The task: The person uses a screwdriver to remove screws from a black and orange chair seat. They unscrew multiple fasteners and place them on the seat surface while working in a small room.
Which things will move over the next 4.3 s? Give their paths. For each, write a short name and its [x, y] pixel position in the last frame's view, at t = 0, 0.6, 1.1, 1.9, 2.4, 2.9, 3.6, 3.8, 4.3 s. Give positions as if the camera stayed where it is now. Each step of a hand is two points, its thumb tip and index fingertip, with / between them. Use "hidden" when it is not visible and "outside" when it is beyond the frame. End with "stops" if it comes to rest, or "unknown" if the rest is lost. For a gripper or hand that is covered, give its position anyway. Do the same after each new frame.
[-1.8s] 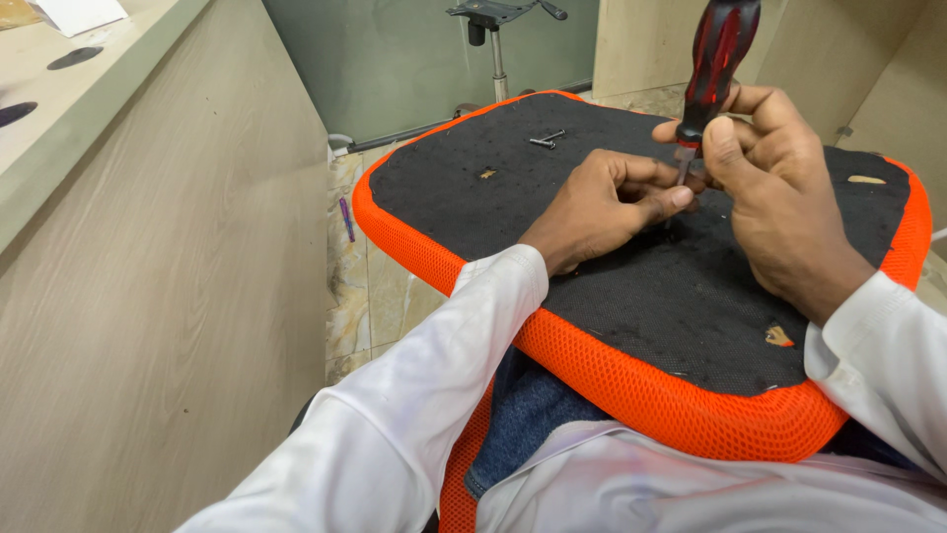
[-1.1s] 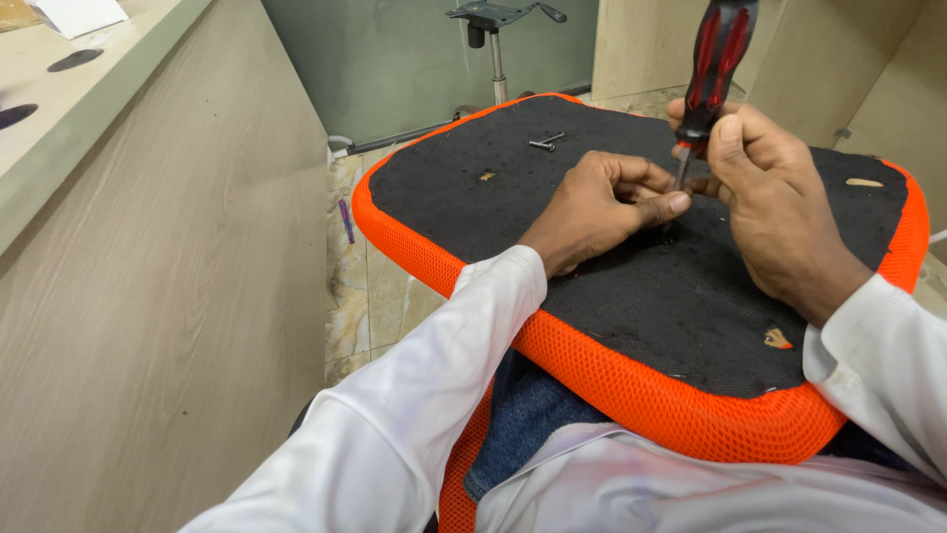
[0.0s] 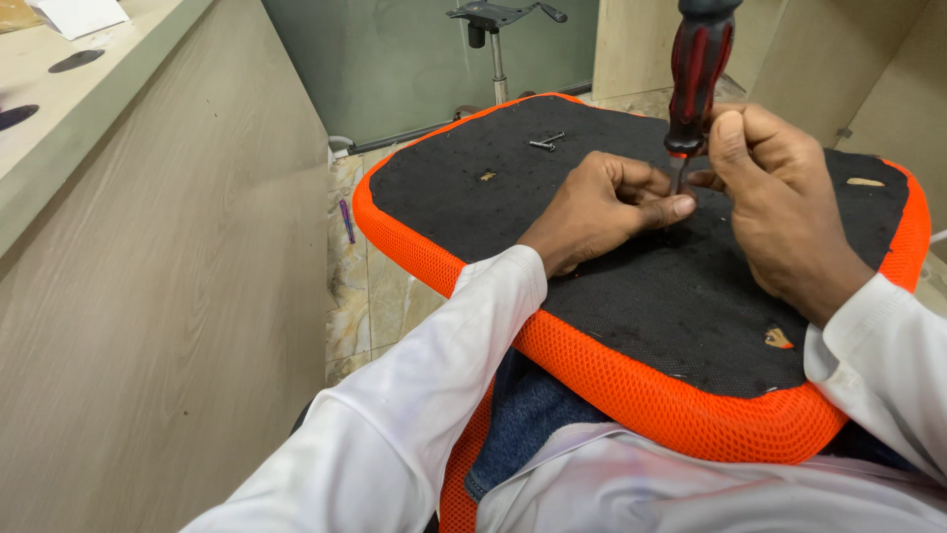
red and black screwdriver: [692, 101] [689, 99] [696, 99] [714, 90] [689, 95] [687, 95] [708, 94] [712, 95] [720, 95]
left hand: [695, 207]/[686, 201] [690, 200]/[682, 199] [689, 200]/[686, 193] [692, 207]/[679, 202] [690, 202]/[676, 201] [692, 204]/[676, 203] [695, 214]/[665, 218] [697, 206]/[683, 203] [696, 213]/[673, 214]
right hand: [715, 119]/[678, 126] [713, 129]/[674, 114] [711, 126]/[678, 116] [695, 136]/[723, 91] [693, 134]/[677, 111] [689, 136]/[678, 113] [683, 145]/[683, 111] [696, 132]/[694, 109] [686, 143]/[690, 110]

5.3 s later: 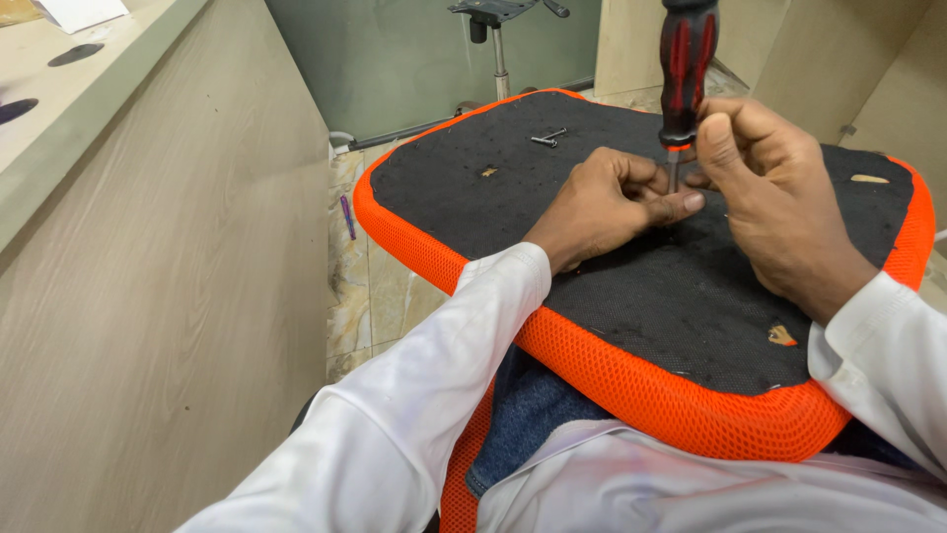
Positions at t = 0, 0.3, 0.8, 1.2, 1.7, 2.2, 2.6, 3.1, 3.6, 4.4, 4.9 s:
red and black screwdriver: [682, 93] [706, 91] [728, 92] [709, 90] [717, 87] [736, 90] [743, 93] [706, 91] [709, 90] [706, 89] [717, 89]
left hand: [698, 206]/[674, 216] [703, 213]/[671, 220] [702, 212]/[673, 215] [697, 200]/[690, 191] [700, 203]/[691, 190] [704, 205]/[683, 207] [705, 210]/[682, 209] [702, 194]/[706, 180] [699, 208]/[679, 207] [697, 191]/[692, 182] [701, 204]/[674, 200]
right hand: [708, 126]/[680, 119] [692, 141]/[709, 102] [699, 139]/[690, 111] [721, 118]/[691, 109] [713, 119]/[694, 103] [696, 133]/[689, 106] [696, 130]/[721, 99] [718, 117]/[699, 100] [701, 126]/[710, 99] [714, 125]/[700, 101] [691, 135]/[732, 87]

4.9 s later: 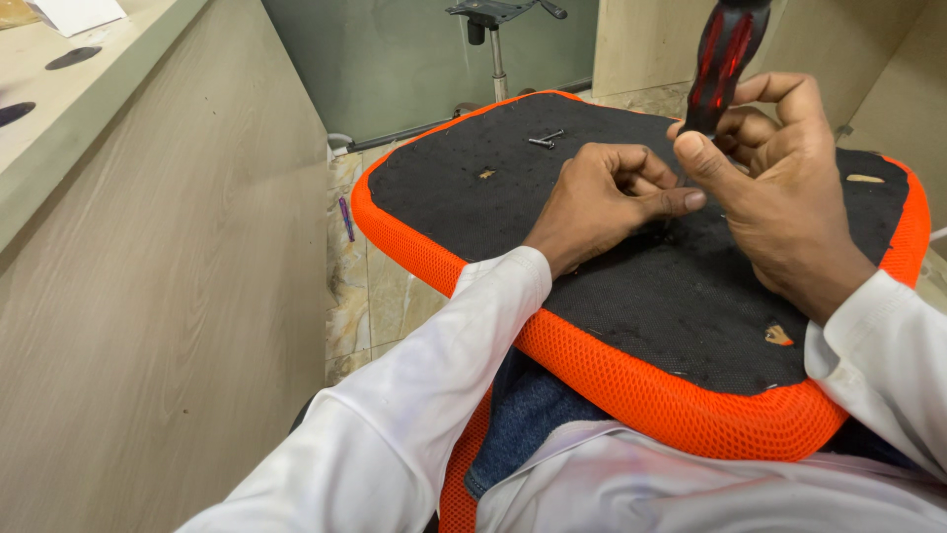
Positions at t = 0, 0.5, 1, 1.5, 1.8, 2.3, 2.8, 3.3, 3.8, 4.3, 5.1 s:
red and black screwdriver: [712, 90] [714, 91] [702, 91] [709, 89] [720, 88] [691, 92] [706, 93] [709, 92] [713, 91] [720, 89] [710, 91]
left hand: [697, 205]/[671, 201] [695, 209]/[678, 203] [693, 198]/[703, 183] [693, 200]/[691, 185] [689, 209]/[671, 202] [692, 203]/[688, 189] [693, 199]/[689, 185] [696, 208]/[689, 196] [694, 208]/[675, 198] [692, 209]/[675, 200] [695, 207]/[671, 205]
right hand: [687, 136]/[728, 89] [689, 140]/[682, 107] [719, 115]/[687, 104] [709, 124]/[695, 100] [686, 137]/[685, 99] [705, 113]/[676, 144] [712, 125]/[683, 114] [693, 138]/[691, 110] [698, 126]/[690, 110] [687, 135]/[699, 98] [698, 130]/[717, 101]

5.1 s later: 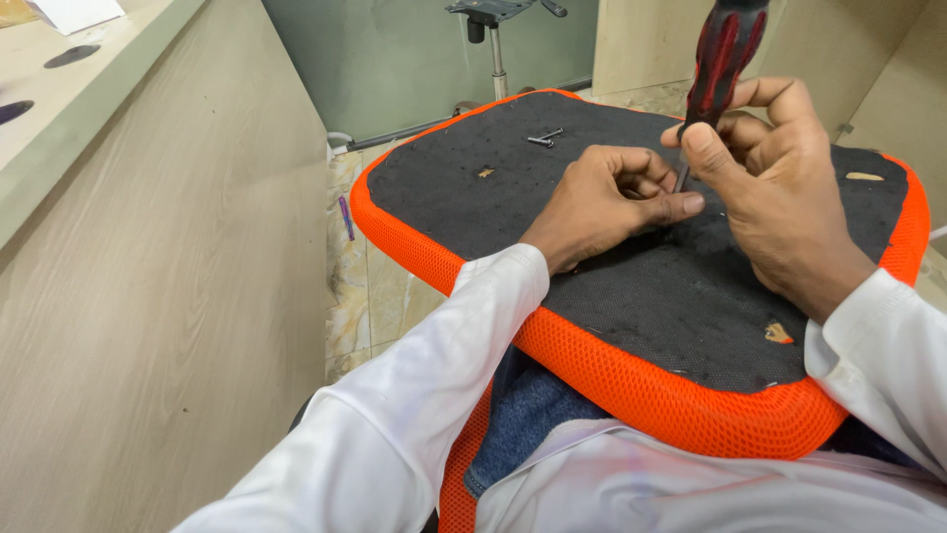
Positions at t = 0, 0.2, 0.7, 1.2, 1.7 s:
left hand: [695, 207]/[670, 204] [694, 199]/[699, 185] [693, 200]/[689, 193] [692, 204]/[677, 200] [685, 202]/[692, 190]
right hand: [698, 130]/[717, 100] [720, 131]/[696, 111] [706, 120]/[699, 96] [701, 125]/[699, 87] [690, 138]/[695, 109]

